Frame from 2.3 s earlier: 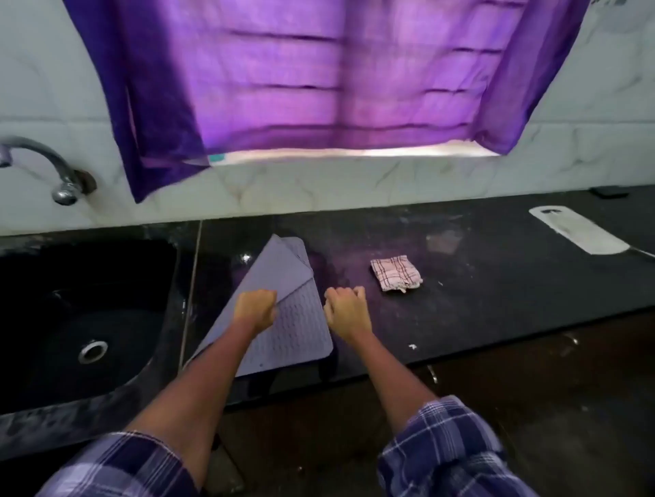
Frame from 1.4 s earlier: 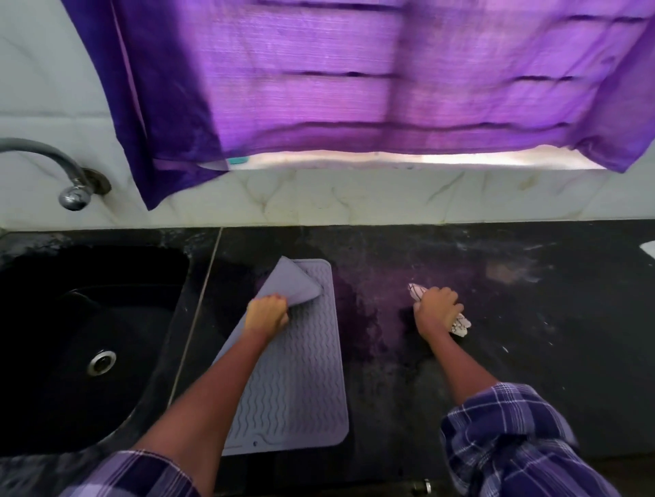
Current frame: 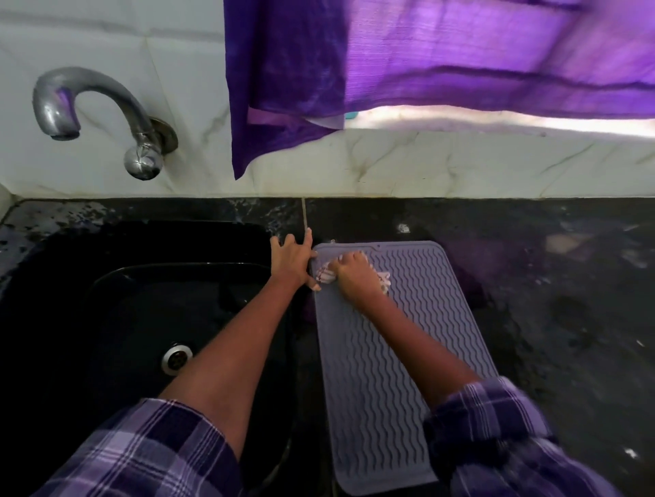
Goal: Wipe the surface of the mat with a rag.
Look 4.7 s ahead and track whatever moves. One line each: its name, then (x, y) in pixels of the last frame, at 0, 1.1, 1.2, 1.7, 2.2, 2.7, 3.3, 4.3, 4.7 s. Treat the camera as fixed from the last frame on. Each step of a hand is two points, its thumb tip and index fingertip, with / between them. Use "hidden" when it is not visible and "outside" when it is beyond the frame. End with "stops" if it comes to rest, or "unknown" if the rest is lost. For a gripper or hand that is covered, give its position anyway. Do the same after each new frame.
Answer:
white and red checkered rag: (353, 277) (354, 257) (348, 252) (366, 270) (348, 269) (345, 278) (351, 280) (360, 317) (364, 322)
left hand: (318, 287)/(306, 228) (321, 292)/(314, 217) (320, 294)/(309, 218) (318, 287)/(314, 224) (302, 258)/(315, 221) (297, 262)/(312, 225) (309, 280)/(312, 244) (313, 306)/(317, 276) (322, 293)/(324, 285)
right hand: (339, 275)/(335, 262) (322, 254)/(320, 244) (333, 251)/(326, 243) (340, 269)/(345, 259) (330, 267)/(328, 256) (333, 262)/(319, 250) (338, 275)/(333, 267) (338, 312)/(332, 298) (335, 316)/(331, 305)

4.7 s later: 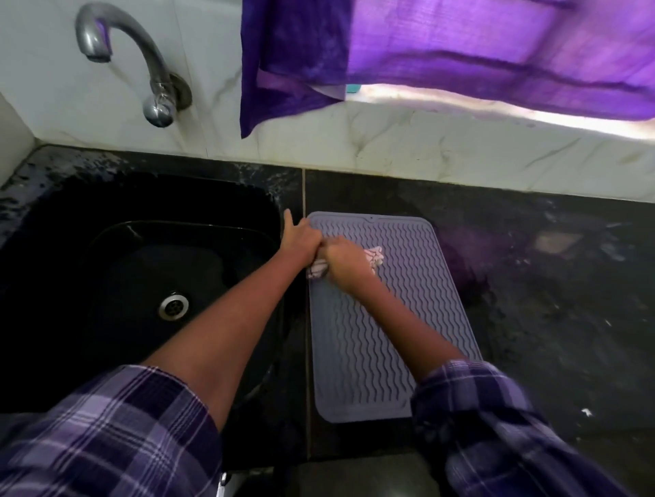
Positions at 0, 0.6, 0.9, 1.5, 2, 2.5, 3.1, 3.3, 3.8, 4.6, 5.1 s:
white and red checkered rag: (347, 263) (346, 307) (362, 385) (381, 341) (373, 298) (374, 321) (372, 313) (378, 381) (394, 306) (364, 248) (369, 272)
left hand: (313, 248)/(316, 243) (313, 285)/(317, 279) (318, 305)/(316, 282) (328, 327)/(320, 300) (316, 320)/(320, 288) (311, 311)/(311, 292) (314, 308)/(313, 294) (312, 305)/(311, 295) (308, 290)/(313, 277) (318, 259)/(309, 228) (320, 260)/(308, 231)
right hand: (323, 266)/(320, 258) (328, 309)/(317, 289) (342, 396)/(332, 387) (359, 351)/(351, 332) (349, 301)/(346, 290) (344, 323)/(344, 315) (348, 312)/(344, 303) (359, 377)/(351, 363) (386, 286)/(376, 284) (347, 252)/(341, 246) (356, 273)/(348, 265)

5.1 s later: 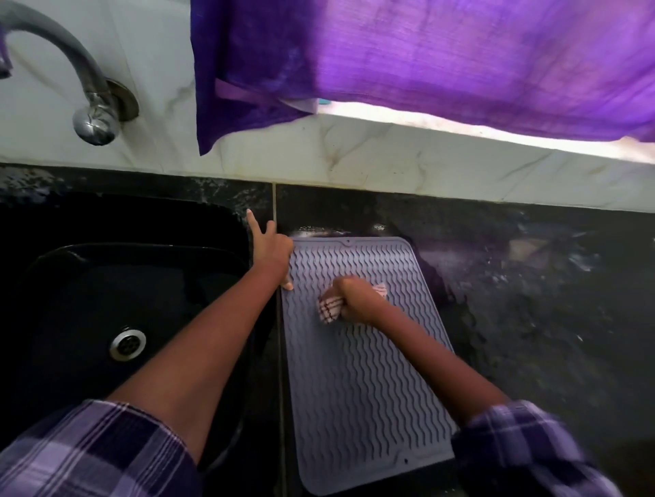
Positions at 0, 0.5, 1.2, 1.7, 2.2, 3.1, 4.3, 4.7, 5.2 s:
white and red checkered rag: (348, 302) (351, 307) (363, 318) (343, 308) (336, 265) (343, 259) (361, 347) (374, 398) (372, 424)
left hand: (294, 290)/(281, 256) (294, 287)/(282, 253) (292, 289)/(280, 255) (295, 290)/(283, 254) (293, 288)/(283, 253) (292, 289)/(282, 257) (314, 395)/(296, 349) (315, 409)/(294, 368) (306, 418)/(294, 380)
right hand: (334, 305)/(325, 295) (329, 311)/(324, 300) (343, 326)/(338, 314) (322, 312)/(318, 303) (318, 261)/(315, 255) (326, 254)/(324, 251) (343, 347)/(333, 335) (352, 406)/(349, 394) (354, 436)/(346, 421)

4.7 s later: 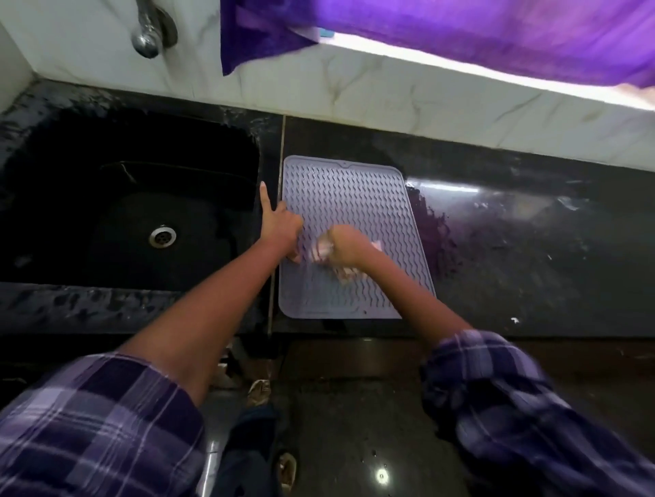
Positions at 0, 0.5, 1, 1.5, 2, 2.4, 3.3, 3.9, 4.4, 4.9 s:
white and red checkered rag: (345, 256) (342, 275) (356, 288) (360, 274) (369, 289) (376, 230) (365, 190) (366, 200) (374, 238) (380, 280)
left hand: (299, 264)/(286, 236) (292, 271)/(285, 247) (292, 274)/(284, 250) (290, 274)/(283, 248) (291, 276)/(284, 247) (292, 215)/(292, 203) (326, 199)/(315, 181) (326, 198)/(316, 180) (321, 200)/(314, 185) (330, 258)/(318, 222)
right hand: (327, 260)/(326, 253) (326, 279)/(322, 273) (334, 293)/(331, 280) (341, 278)/(337, 265) (347, 290)/(344, 281) (360, 225)/(359, 220) (348, 185)/(349, 182) (349, 189)/(346, 187) (358, 234)/(354, 229) (359, 282)/(359, 268)

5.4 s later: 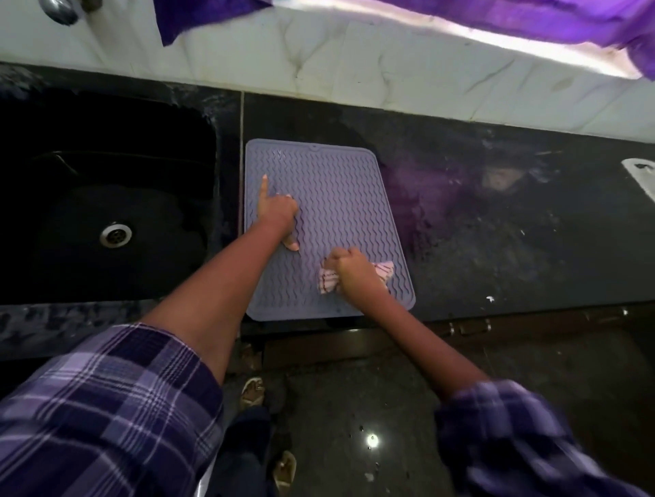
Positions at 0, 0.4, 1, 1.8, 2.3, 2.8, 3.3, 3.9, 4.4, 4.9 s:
white and red checkered rag: (354, 276) (351, 266) (358, 314) (349, 148) (359, 165) (356, 198) (359, 243) (362, 245) (356, 279) (361, 294)
left hand: (298, 250)/(283, 212) (298, 251)/(280, 212) (298, 249)/(279, 196) (314, 184)/(306, 165) (315, 185)/(304, 162) (316, 185)/(303, 163) (315, 184)/(302, 163) (315, 253)/(312, 228) (316, 247)/(313, 224) (318, 252)/(313, 225)
right hand: (334, 271)/(327, 257) (333, 257)/(329, 250) (337, 319)/(322, 301) (333, 138)/(327, 136) (341, 164)/(339, 158) (341, 200)/(336, 194) (339, 241)/(332, 238) (343, 235)/(339, 229) (329, 275)/(324, 264) (340, 297)/(329, 284)

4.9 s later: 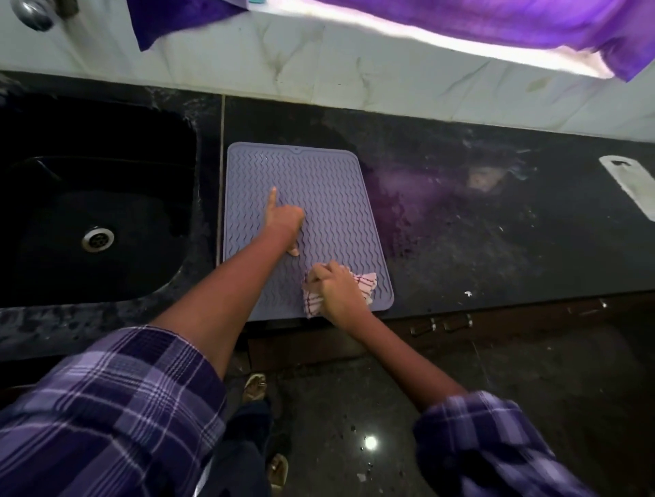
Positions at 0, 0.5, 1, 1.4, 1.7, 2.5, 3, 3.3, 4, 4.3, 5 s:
white and red checkered rag: (340, 291) (350, 301) (369, 302) (361, 305) (338, 279) (373, 274) (359, 254) (347, 230) (339, 167) (347, 181) (329, 159)
left hand: (298, 251)/(293, 225) (297, 253)/(292, 226) (296, 252)/(291, 225) (297, 253)/(292, 224) (294, 249)/(290, 227) (360, 265)/(360, 267) (351, 255)/(353, 244) (304, 232)/(303, 217) (299, 191)/(298, 160) stops
right hand: (318, 294)/(308, 282) (332, 302)/(323, 286) (350, 307)/(344, 298) (338, 313)/(329, 298) (314, 276)/(308, 261) (368, 267)/(356, 258) (345, 250)/(339, 239) (344, 233)/(343, 220) (335, 168)/(329, 165) (336, 181)/(333, 176) (320, 154)/(317, 154)

